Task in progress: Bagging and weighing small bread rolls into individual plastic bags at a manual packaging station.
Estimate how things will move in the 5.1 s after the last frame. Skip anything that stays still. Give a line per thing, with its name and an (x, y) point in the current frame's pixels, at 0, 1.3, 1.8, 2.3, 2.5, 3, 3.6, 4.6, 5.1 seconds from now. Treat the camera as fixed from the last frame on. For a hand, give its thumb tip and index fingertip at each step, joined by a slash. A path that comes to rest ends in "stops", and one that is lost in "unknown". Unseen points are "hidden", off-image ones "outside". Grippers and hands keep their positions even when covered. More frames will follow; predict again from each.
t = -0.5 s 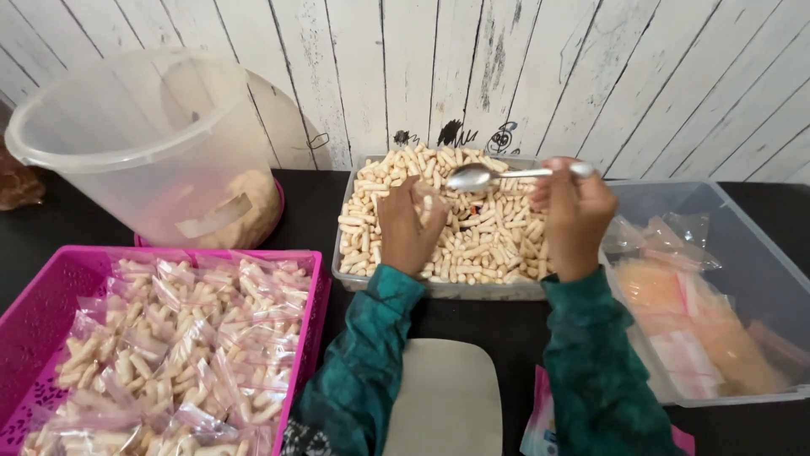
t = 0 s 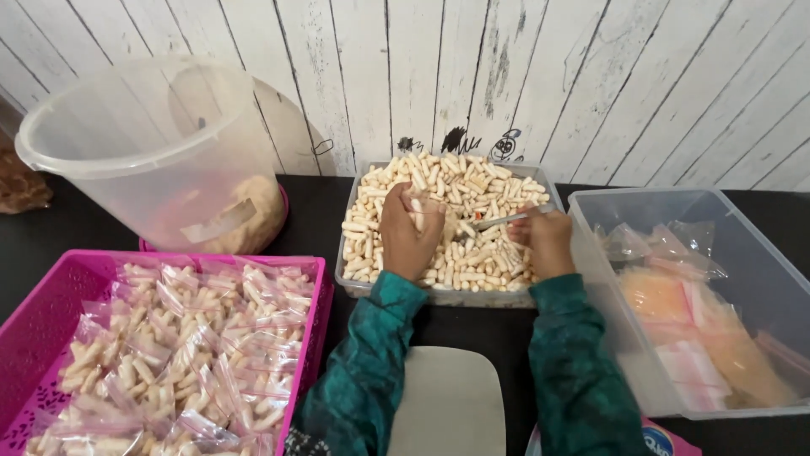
metal spoon: (502, 220) (478, 183) (510, 213) (507, 204) (512, 189) (501, 181) (497, 189) (492, 220) (497, 239)
small clear zip bag of bread rolls: (424, 213) (437, 219) (421, 213) (426, 212) (433, 214) (439, 209) (437, 209) (438, 208) (451, 213)
left hand: (444, 210)/(408, 182) (448, 219)/(423, 185) (443, 207)/(412, 186) (446, 215)/(415, 184) (455, 225)/(428, 189) (458, 227)/(424, 182) (456, 226)/(428, 180) (467, 212)/(434, 169) (479, 220)/(443, 178)
right hand: (529, 204)/(522, 212) (515, 171)/(506, 173) (532, 195)/(529, 206) (560, 188)/(545, 198) (571, 169)/(554, 179) (552, 160)/(537, 171) (550, 163)/(531, 176) (499, 189)/(519, 187) (489, 211)/(493, 198)

